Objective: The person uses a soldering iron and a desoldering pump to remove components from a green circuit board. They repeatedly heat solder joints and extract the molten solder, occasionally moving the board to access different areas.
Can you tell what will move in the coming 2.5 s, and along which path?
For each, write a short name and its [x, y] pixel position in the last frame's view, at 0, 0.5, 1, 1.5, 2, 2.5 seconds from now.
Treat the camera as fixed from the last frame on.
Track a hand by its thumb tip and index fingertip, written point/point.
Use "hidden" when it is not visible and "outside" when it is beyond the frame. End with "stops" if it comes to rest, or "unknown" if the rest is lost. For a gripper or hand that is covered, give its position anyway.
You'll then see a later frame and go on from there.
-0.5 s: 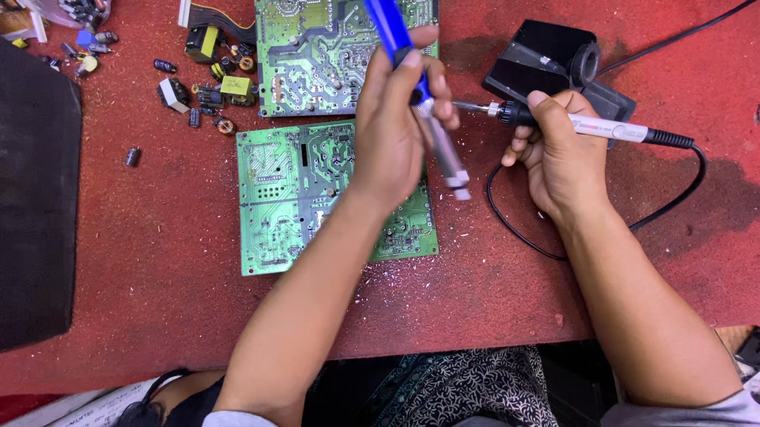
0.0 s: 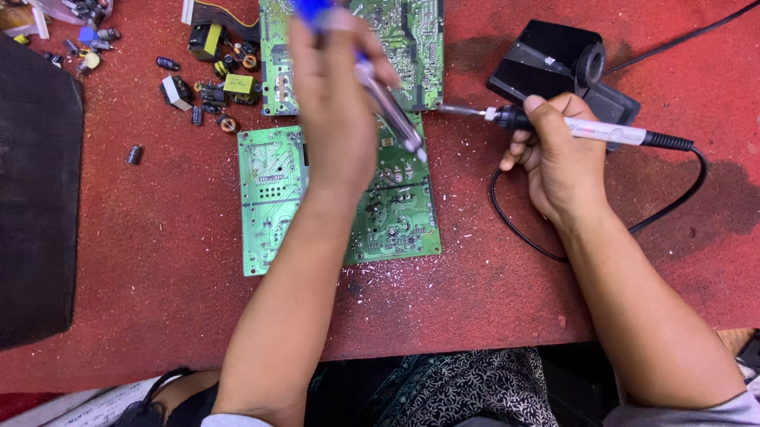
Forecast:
blue and silver desoldering pump: [361, 71] [308, 72] [319, 93] [323, 81] [509, 109] [381, 102]
white and black soldering iron: [568, 126] [537, 134] [540, 132] [555, 125] [634, 113] [626, 109]
left hand: [342, 20]/[350, 25] [256, 37]/[268, 20] [294, 52]/[308, 44] [274, 37]/[304, 24] [546, 150]/[524, 101] [409, 86]/[382, 79]
right hand: [530, 100]/[545, 121] [497, 112]/[512, 128] [502, 108]/[516, 127] [521, 100]/[533, 121] [621, 69]/[617, 98] [610, 68]/[612, 96]

